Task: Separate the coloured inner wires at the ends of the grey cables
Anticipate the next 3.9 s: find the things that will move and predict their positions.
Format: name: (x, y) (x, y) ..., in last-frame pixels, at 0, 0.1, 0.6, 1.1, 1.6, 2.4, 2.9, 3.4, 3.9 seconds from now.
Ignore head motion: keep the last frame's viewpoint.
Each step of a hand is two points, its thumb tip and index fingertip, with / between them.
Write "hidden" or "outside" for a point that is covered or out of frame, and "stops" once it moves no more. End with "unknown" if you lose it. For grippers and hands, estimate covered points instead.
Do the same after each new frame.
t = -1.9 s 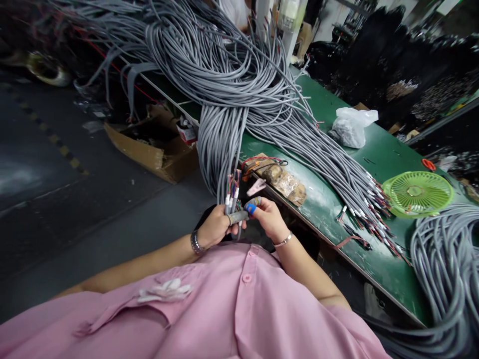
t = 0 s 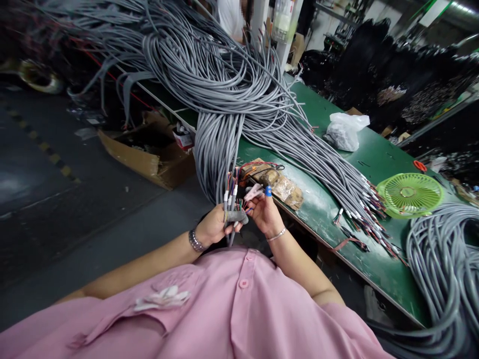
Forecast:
left hand: (244, 213)/(244, 220) (243, 213)/(243, 219) (245, 210)/(245, 216) (242, 212)/(243, 217) (245, 207)/(243, 212) (243, 219)/(241, 223) (240, 216)/(241, 220) (238, 209)/(240, 214) (244, 205)/(245, 210)
right hand: (267, 187)/(252, 194) (263, 188)/(253, 193) (261, 187)/(253, 193) (264, 187)/(252, 193) (262, 186)/(251, 192) (246, 213)/(247, 211) (246, 211)/(248, 212) (259, 199)/(253, 206) (262, 190)/(253, 198)

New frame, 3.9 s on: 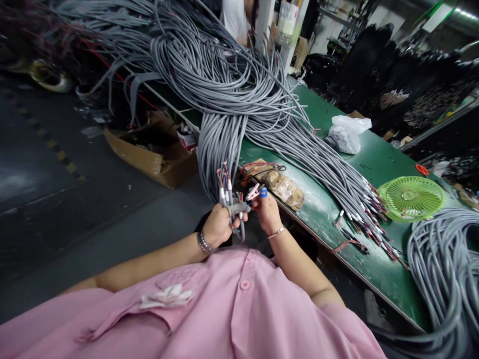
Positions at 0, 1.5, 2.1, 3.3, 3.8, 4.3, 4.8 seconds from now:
bunch of grey cables with coloured wire ends: (229, 201) (225, 200) (227, 201) (204, 230) (184, 238) (180, 235) (191, 225)
left hand: (246, 205)/(246, 210) (240, 201)/(241, 207) (242, 204)/(241, 206) (213, 223)/(222, 212) (189, 228)/(203, 218) (189, 229)/(201, 221) (190, 241)/(190, 223)
right hand: (263, 190)/(254, 198) (261, 191)/(257, 198) (262, 186)/(255, 193) (258, 222)/(253, 220) (223, 251)/(218, 240) (217, 255)/(215, 247) (238, 242)/(232, 240)

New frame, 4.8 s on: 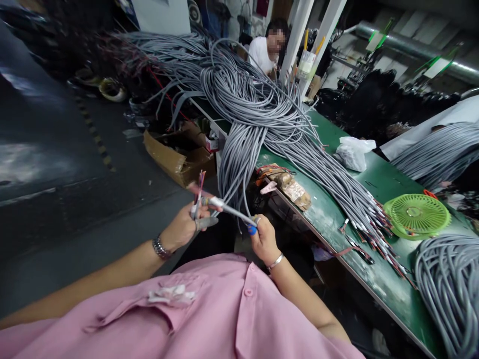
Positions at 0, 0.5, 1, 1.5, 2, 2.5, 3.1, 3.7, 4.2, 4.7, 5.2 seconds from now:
bunch of grey cables with coloured wire ends: (215, 204) (226, 196) (233, 203) (241, 215) (240, 211) (244, 207) (241, 202) (243, 203) (241, 201) (244, 204) (248, 208)
left hand: (213, 217)/(214, 203) (229, 194)/(240, 191) (243, 206)/(244, 210) (250, 221)/(247, 224) (248, 217)/(243, 223) (253, 216)/(247, 221) (251, 207)/(248, 211) (252, 208)/(250, 212) (252, 205)/(248, 209) (253, 212)/(249, 215) (253, 219)/(250, 221)
right hand: (251, 227)/(245, 226) (245, 229)/(240, 227) (241, 236)/(237, 233) (253, 215)/(256, 218) (252, 212)/(254, 215) (256, 210)/(259, 212) (257, 211)/(258, 215) (257, 201)/(257, 206) (256, 202)/(259, 206) (268, 197)/(265, 201) (256, 204)/(260, 210)

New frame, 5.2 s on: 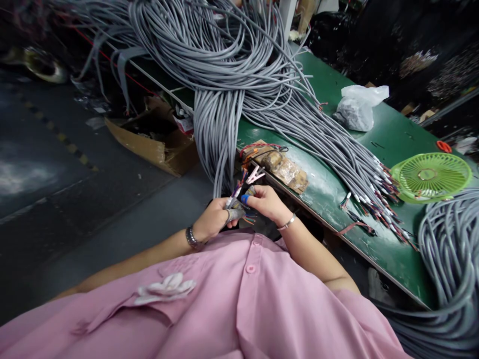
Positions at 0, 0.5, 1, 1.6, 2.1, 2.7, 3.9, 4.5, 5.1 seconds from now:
bunch of grey cables with coloured wire ends: (234, 203) (228, 191) (227, 186) (227, 187) (227, 188) (226, 189) (222, 190) (226, 189) (222, 190)
left hand: (242, 214)/(239, 217) (242, 197)/(237, 200) (242, 191)/(237, 194) (242, 194)/(237, 198) (242, 192)/(239, 196) (241, 196)/(238, 200) (236, 195)/(234, 199) (241, 193)/(240, 194) (236, 192)/(235, 195)
right hand: (242, 199)/(248, 203) (270, 173)/(257, 182) (266, 168)/(251, 173) (269, 168)/(251, 177) (266, 171)/(253, 178) (269, 168)/(254, 175) (264, 171)/(255, 175) stops

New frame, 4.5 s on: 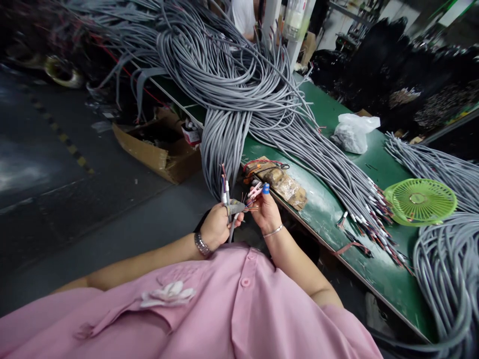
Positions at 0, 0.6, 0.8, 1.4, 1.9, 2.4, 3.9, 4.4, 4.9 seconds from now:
bunch of grey cables with coloured wire ends: (228, 202) (225, 203) (226, 203) (227, 203) (224, 204) (226, 202) (225, 205) (223, 211) (226, 213)
left hand: (242, 207)/(241, 208) (238, 206)/(237, 209) (239, 206)/(238, 206) (241, 206)/(239, 208) (238, 205)/(236, 207) (240, 205)/(237, 205) (237, 206)/(236, 209) (237, 214)/(233, 216) (240, 218)/(237, 222)
right hand: (265, 184)/(257, 187) (266, 187)/(258, 189) (269, 187)/(257, 191) (268, 183)/(255, 188) (265, 187)/(256, 190) (264, 185)/(256, 188) (268, 189)/(256, 194) (243, 210)/(245, 208) (246, 215)/(248, 212)

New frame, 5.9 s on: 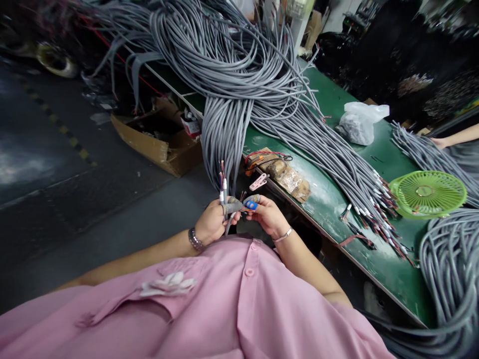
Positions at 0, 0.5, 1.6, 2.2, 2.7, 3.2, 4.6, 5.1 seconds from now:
bunch of grey cables with coloured wire ends: (226, 202) (227, 205) (229, 196) (235, 195) (231, 203) (237, 208) (225, 197) (232, 195)
left hand: (239, 205)/(238, 210) (242, 209)/(239, 213) (243, 196)/(241, 200) (249, 200)/(245, 203) (244, 208)/(241, 212) (250, 217)/(246, 221) (242, 201)/(239, 206) (246, 200)/(243, 205)
right hand: (248, 204)/(248, 204) (258, 195)/(253, 199) (261, 181)/(254, 188) (268, 174)/(259, 183) (256, 198)/(252, 200) (260, 201)/(258, 199) (250, 205)/(252, 207) (265, 185)/(255, 190)

